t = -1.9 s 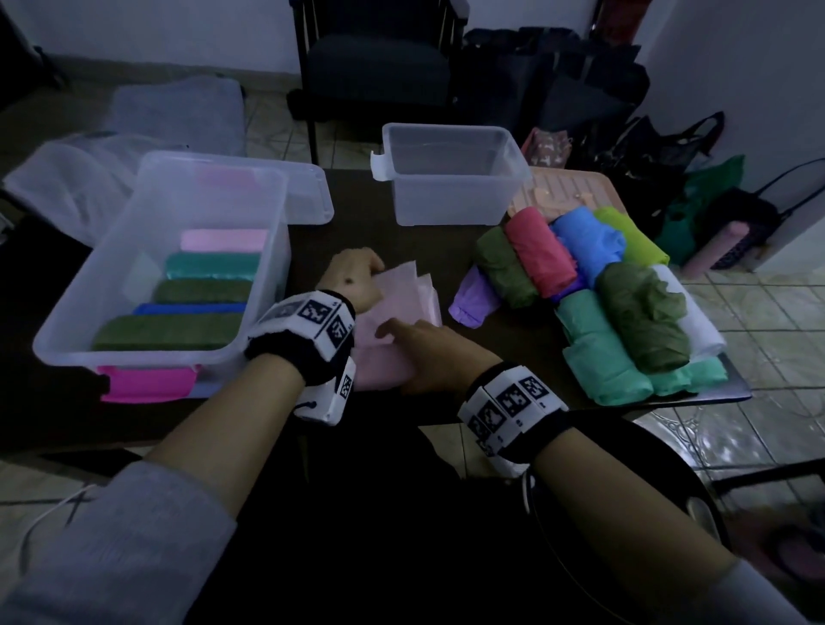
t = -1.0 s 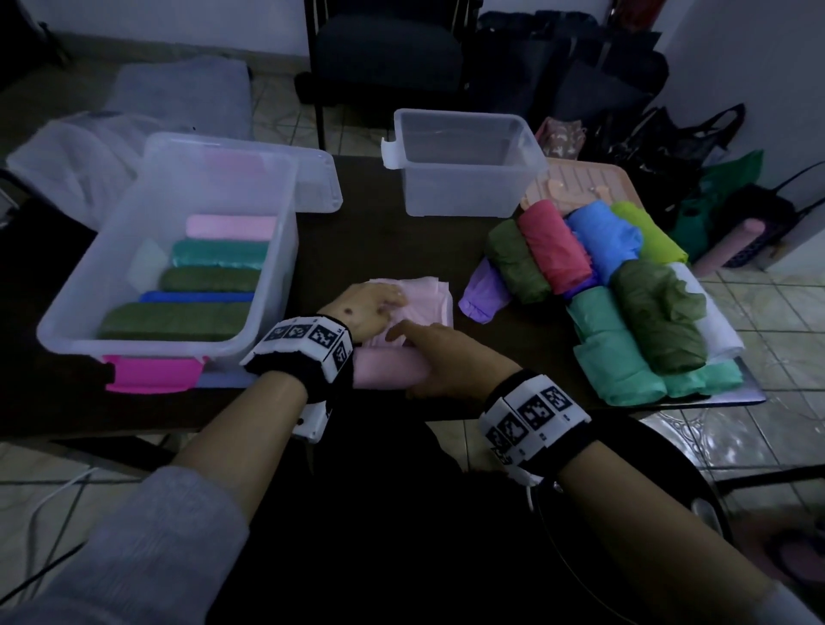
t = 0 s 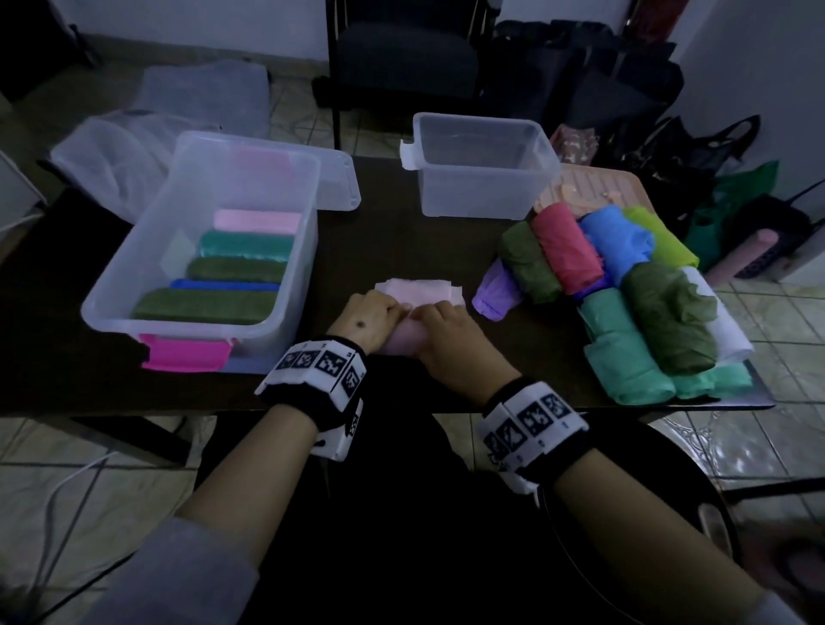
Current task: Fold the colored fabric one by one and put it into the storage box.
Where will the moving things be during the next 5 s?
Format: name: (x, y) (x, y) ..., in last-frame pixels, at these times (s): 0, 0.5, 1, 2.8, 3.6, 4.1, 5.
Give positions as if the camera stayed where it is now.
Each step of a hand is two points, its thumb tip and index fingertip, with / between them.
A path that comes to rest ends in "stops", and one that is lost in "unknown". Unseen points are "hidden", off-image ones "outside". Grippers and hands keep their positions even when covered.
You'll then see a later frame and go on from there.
light pink fabric: (412, 316) (405, 325) (408, 330) (353, 218) (192, 290) (189, 290) (234, 267)
clear storage box with pink latches: (214, 249) (214, 249) (214, 249) (242, 245) (200, 247) (200, 247) (224, 245)
left hand: (396, 295)/(402, 305) (396, 360)/(406, 321) (396, 340)/(411, 311) (166, 214)/(147, 222) (105, 225)/(128, 212) (97, 218)/(115, 206) (128, 207)/(142, 199)
right hand: (411, 347)/(410, 315) (406, 346)/(418, 316) (412, 357)/(412, 316) (342, 242)/(357, 215) (176, 292)/(201, 259) (180, 283)/(194, 263) (289, 234)/(304, 227)

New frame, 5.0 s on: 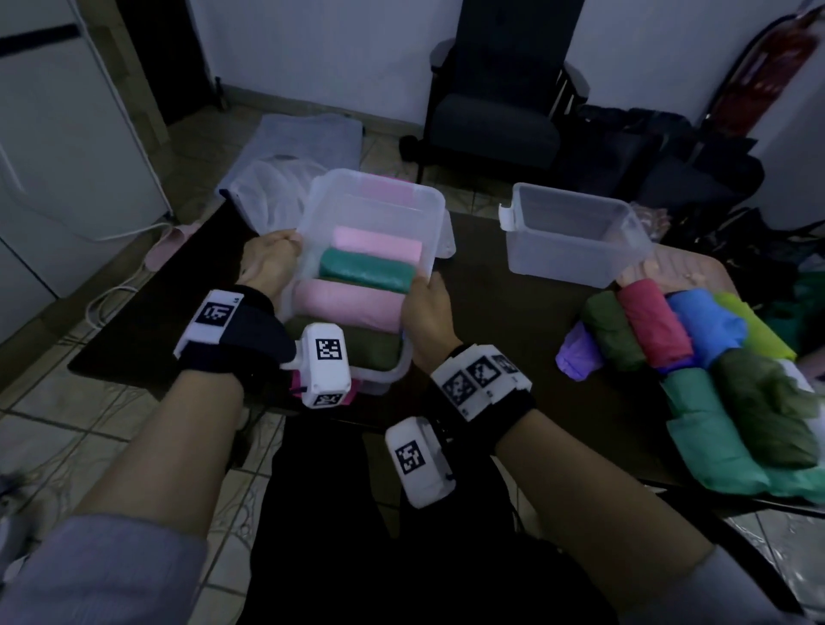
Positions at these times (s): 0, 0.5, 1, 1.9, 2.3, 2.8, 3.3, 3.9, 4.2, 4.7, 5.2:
olive green fabric: (614, 331) (614, 331) (614, 331) (589, 308) (560, 316) (597, 226) (523, 292) (520, 339) (507, 338) (506, 331) (495, 350)
right hand: (414, 275)/(420, 269) (412, 268)/(403, 272) (417, 267)/(406, 274) (585, 321)/(605, 313) (555, 342)/(574, 332) (607, 212)/(621, 203) (524, 344)/(511, 308) (501, 418)/(499, 379) (514, 421)/(499, 378) (521, 432)/(491, 392) (513, 447)/(484, 402)

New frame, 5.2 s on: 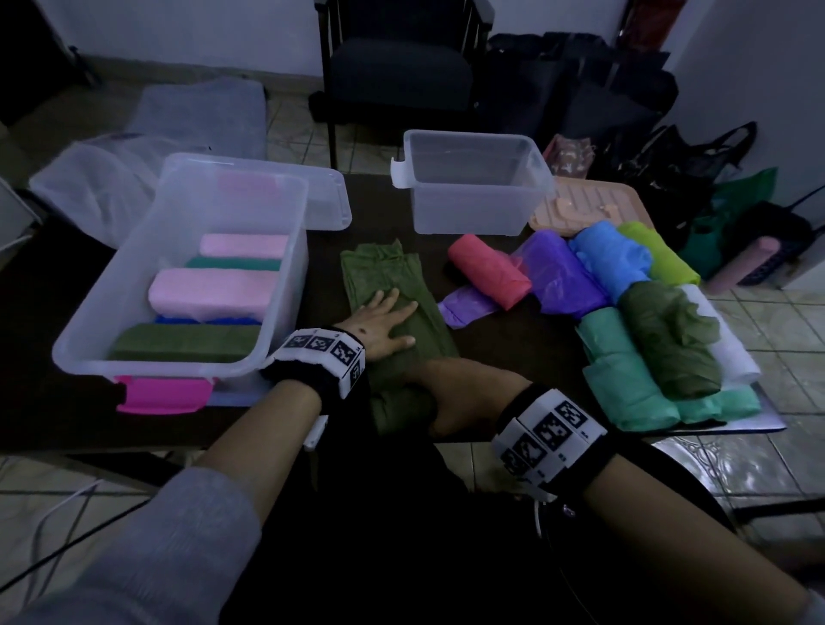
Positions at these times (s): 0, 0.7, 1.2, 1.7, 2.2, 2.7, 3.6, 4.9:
olive green fabric: (394, 329) (397, 331) (397, 310) (396, 308) (395, 313) (400, 316) (401, 320) (397, 348)
left hand: (413, 339)/(410, 300) (415, 328)/(415, 286) (399, 321)/(393, 330) (401, 394)/(406, 358) (409, 405)/(403, 344) (388, 397)/(389, 369) (386, 382)/(399, 342) (382, 390)/(390, 350)
right hand: (422, 433)/(390, 387) (415, 428)/(402, 369) (410, 381)/(416, 366) (425, 364)/(421, 343) (414, 404)/(416, 356) (411, 410)/(414, 374) (400, 374)/(404, 345) (391, 397)/(394, 360)

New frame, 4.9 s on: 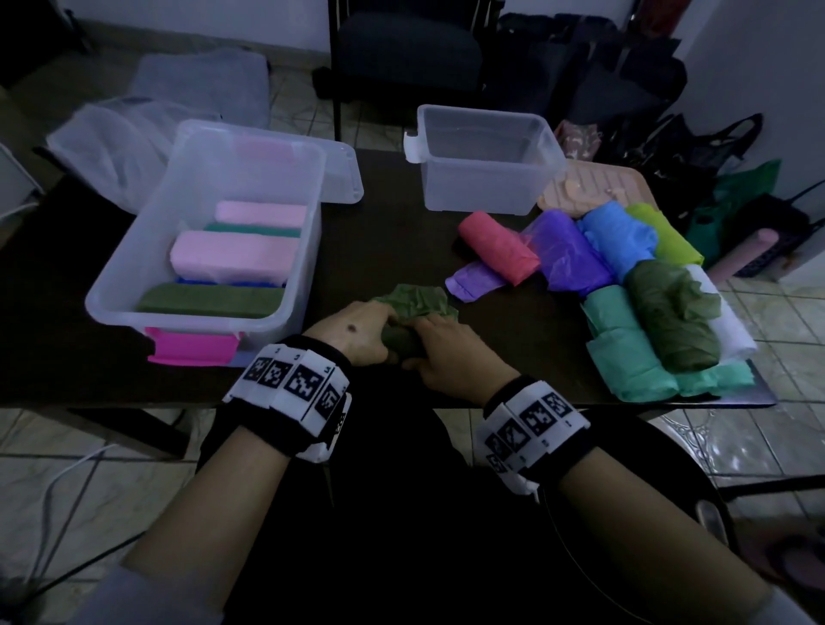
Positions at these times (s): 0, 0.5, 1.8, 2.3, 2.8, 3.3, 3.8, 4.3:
olive green fabric: (410, 317) (408, 313) (392, 323) (382, 312) (276, 111) (176, 188) (191, 247) (210, 251)
clear storage box with pink latches: (219, 242) (219, 242) (219, 242) (240, 240) (223, 238) (208, 248) (208, 246) (212, 239)
left hand: (395, 356)/(402, 320) (384, 336)/(398, 311) (371, 197)/(377, 188) (172, 208)/(138, 202) (141, 213)/(155, 216) (105, 250)/(125, 230) (107, 244)/(125, 224) (110, 236)/(135, 226)
right hand: (403, 363)/(406, 329) (407, 346)/(410, 314) (395, 346)/(405, 307) (387, 328)/(399, 296) (281, 145)/(306, 103) (181, 208)/(214, 179) (193, 241)/(227, 230) (164, 311)/(165, 225)

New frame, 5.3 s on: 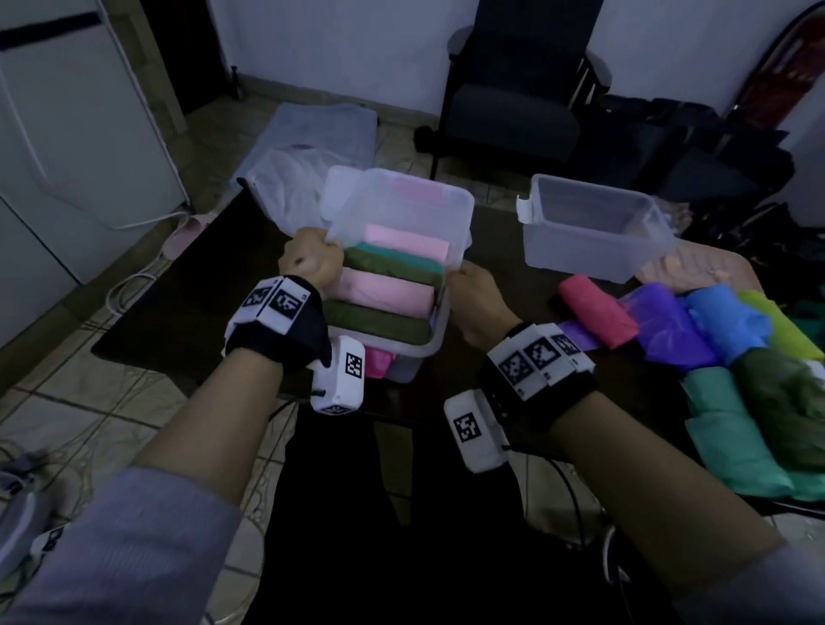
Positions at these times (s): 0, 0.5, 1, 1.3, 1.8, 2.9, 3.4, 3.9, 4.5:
coral red fabric: (597, 311) (597, 311) (586, 299) (590, 311) (562, 309) (550, 350) (539, 362) stops
left hand: (331, 243)/(328, 246) (338, 249)/(325, 249) (561, 331)/(567, 300) (555, 430)/(532, 376) (536, 430)/(530, 378) (563, 271)/(550, 259) (542, 363)/(541, 338) (539, 370)/(542, 336) (540, 355)/(529, 356)
right hand: (448, 273)/(428, 277) (441, 267)/(426, 275) (604, 293)/(601, 290) (602, 317)/(613, 314) (555, 347)/(568, 306) (544, 425)/(525, 382) (538, 429)/(517, 388) (540, 433)/(521, 395) (537, 417)/(537, 396)

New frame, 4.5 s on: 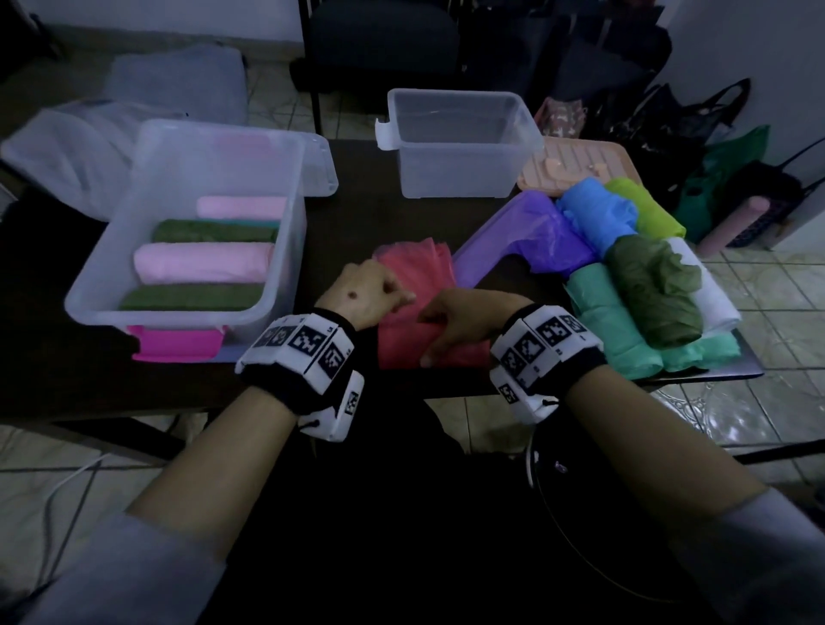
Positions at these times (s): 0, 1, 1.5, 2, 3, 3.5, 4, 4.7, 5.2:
coral red fabric: (415, 304) (411, 298) (402, 308) (398, 306) (389, 329) (363, 325) (360, 288) (86, 96) (120, 190)
clear storage box with pink latches: (200, 238) (200, 238) (200, 238) (200, 238) (200, 238) (200, 238) (231, 236) (214, 253) (207, 242)
left hand: (412, 295)/(405, 298) (397, 339)/(402, 309) (387, 316)/(395, 300) (380, 335)/(395, 296) (381, 331)/(392, 311) (227, 92)/(224, 101) (158, 183)/(115, 189) (94, 167)/(128, 187) (81, 168)/(117, 192)
right hand: (418, 361)/(422, 337) (409, 354)/(414, 316) (402, 326)/(423, 319) (408, 351)/(409, 301) (385, 360)/(395, 322) (369, 348)/(390, 320) (363, 304)/(382, 292) (136, 136)/(187, 93) (157, 196)/(193, 167)

